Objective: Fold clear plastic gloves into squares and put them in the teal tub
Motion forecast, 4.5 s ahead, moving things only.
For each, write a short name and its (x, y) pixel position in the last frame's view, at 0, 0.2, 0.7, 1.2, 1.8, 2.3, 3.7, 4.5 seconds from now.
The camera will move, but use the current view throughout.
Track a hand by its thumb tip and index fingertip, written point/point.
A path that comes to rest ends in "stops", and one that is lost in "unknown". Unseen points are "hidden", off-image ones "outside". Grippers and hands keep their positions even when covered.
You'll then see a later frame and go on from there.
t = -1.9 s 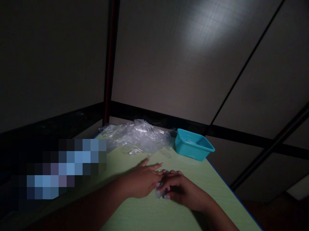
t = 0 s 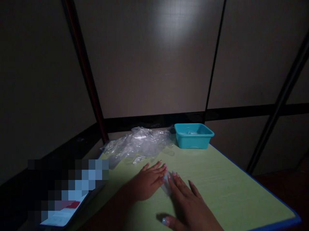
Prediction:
folded clear plastic glove: (166, 184) (168, 182) (168, 176) (174, 183) (172, 184) (171, 183) (171, 184) (164, 181)
left hand: (165, 179)/(170, 170) (166, 179)/(169, 169) (181, 202)/(183, 179) (172, 189)/(175, 173) (176, 198)/(181, 179) (172, 193)/(177, 177) (171, 186)/(175, 172) (160, 172)/(162, 160)
right hand: (165, 225)/(167, 179) (166, 230)/(166, 183) outside/(165, 193) outside/(164, 191) (168, 203)/(165, 194) (168, 221)/(163, 191) outside/(162, 191) (171, 214)/(168, 182)

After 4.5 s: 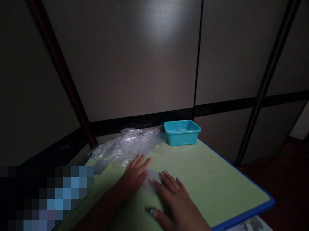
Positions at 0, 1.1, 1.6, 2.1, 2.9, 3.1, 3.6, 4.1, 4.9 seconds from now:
folded clear plastic glove: (151, 181) (149, 181) (149, 181) (153, 179) (152, 172) (150, 172) (151, 180) (149, 185) (148, 173)
left hand: (148, 172)/(150, 160) (145, 166)/(146, 159) (149, 168)/(152, 160) (149, 176)/(151, 174) (148, 169)/(149, 170) (147, 168)/(149, 169) (149, 167)/(151, 167) (151, 173)/(152, 172) (147, 165)/(147, 166)
right hand: (155, 214)/(154, 182) (153, 183)/(159, 178) (156, 176)/(159, 174) (157, 169)/(163, 170) (159, 162)/(161, 169) (158, 164)/(161, 171) (155, 169)/(157, 175) (154, 173)/(156, 170) (158, 166)/(161, 169)

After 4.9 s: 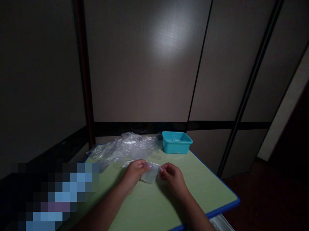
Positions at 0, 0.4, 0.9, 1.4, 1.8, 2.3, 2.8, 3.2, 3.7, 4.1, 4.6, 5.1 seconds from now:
folded clear plastic glove: (151, 173) (151, 175) (151, 176) (151, 176) (153, 175) (153, 175) (155, 176) (157, 176) (168, 154) (175, 137) (181, 138) (199, 153)
teal plastic tub: (177, 142) (177, 142) (177, 142) (177, 142) (177, 142) (177, 142) (177, 142) (177, 142) (177, 142) (175, 142) (174, 145) (180, 159)
left hand: (152, 165)/(150, 167) (153, 169)/(152, 169) (154, 171)/(153, 170) (155, 171)/(155, 173) (155, 169)/(156, 168) (155, 169)/(156, 166) (153, 165)/(155, 168) (152, 164)/(151, 169) (147, 159)/(148, 167) (150, 161)/(150, 171) stops
right hand: (160, 167)/(161, 171) (160, 169)/(161, 173) (159, 170)/(159, 174) (158, 173)/(158, 169) (156, 172)/(156, 167) (157, 169)/(157, 173) (160, 166)/(160, 172) (162, 165)/(162, 171) (172, 148)/(171, 153) (178, 134)/(177, 136) (183, 136)/(182, 139) (198, 147)/(198, 152)

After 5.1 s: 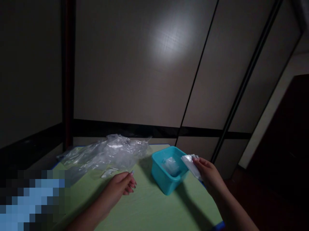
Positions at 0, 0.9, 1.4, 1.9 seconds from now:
folded clear plastic glove: (191, 165) (168, 161) (166, 163) (167, 167)
right hand: (192, 157)/(190, 162) (167, 155)/(168, 157) (165, 158)/(165, 161) (167, 169)/(164, 166)

